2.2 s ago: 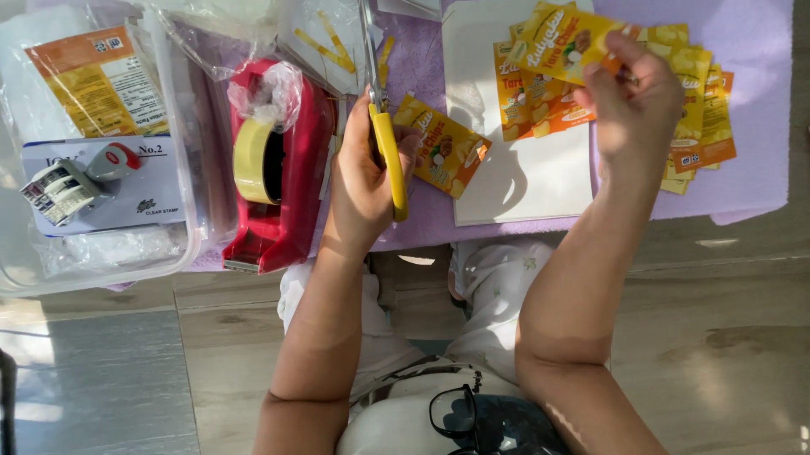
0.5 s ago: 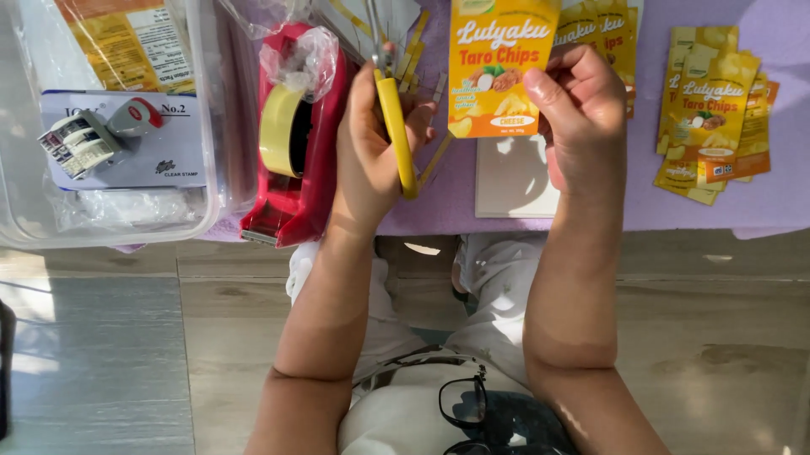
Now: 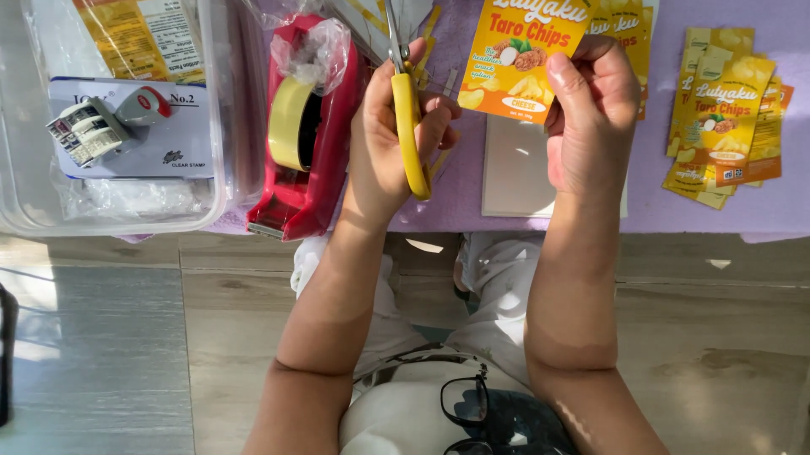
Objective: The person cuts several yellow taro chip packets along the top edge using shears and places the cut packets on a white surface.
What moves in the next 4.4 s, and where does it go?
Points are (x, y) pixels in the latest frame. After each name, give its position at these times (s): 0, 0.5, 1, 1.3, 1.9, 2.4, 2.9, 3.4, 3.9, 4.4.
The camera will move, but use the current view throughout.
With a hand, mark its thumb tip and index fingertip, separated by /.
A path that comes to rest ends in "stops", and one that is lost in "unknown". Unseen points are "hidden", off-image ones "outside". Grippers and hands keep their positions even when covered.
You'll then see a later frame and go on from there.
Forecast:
yellow-handled scissors: (402, 78) (385, 69) (461, 109) (479, 124) (477, 125) (476, 127) (476, 126) (476, 127) (473, 119) (471, 121)
yellow taro chips packet: (526, 38) (535, 76) (612, 32) (624, 27) (619, 33) (621, 33) (622, 31) (621, 32) (601, 37) (601, 36)
left hand: (442, 108)/(420, 44) (440, 97)/(405, 32) (478, 153)/(457, 72) (485, 171)/(466, 86) (491, 167)/(467, 85) (489, 166)/(468, 84) (487, 168)/(470, 88) (486, 167)/(473, 92) (487, 163)/(468, 84) (479, 166)/(467, 88)
right hand: (558, 59)/(562, 56) (507, 121)/(528, 62) (545, 48)/(552, 40) (550, 45)/(555, 22) (544, 44)/(555, 21) (544, 45)/(556, 19) (545, 43)/(572, 9) (547, 41)/(566, 12) (524, 52)/(543, 21) (521, 52)/(565, 8)

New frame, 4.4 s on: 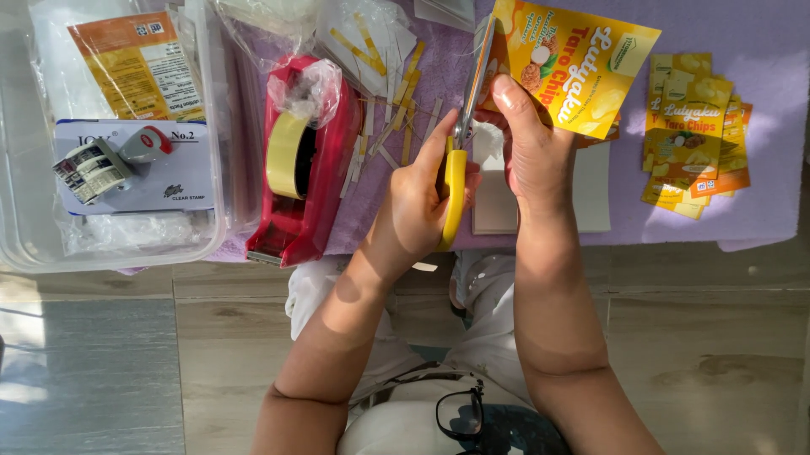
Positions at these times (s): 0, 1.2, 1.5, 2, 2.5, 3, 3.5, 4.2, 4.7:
yellow-handled scissors: (457, 144) (430, 129) (393, 105) (423, 109) (464, 148) (462, 146) (463, 146) (462, 146) (445, 131)
yellow taro chips packet: (570, 67) (545, 78) (518, 83) (527, 57) (574, 32) (565, 34) (564, 35) (564, 29) (551, 31)
left hand: (467, 186)/(452, 114) (465, 164)/(441, 99) (436, 132)/(407, 74) (461, 146)/(432, 75) (480, 189)/(452, 112) (478, 185)/(450, 111) (477, 183)/(450, 109) (476, 183)/(454, 115) (471, 176)/(447, 108)
right hand: (500, 81)/(537, 41) (482, 98)/(502, 59) (491, 134)/(483, 133) (481, 108)/(489, 107) (516, 76)/(514, 65) (509, 81)/(509, 56) (508, 81)/(505, 61) (505, 75)/(505, 54) (495, 82)/(494, 77)

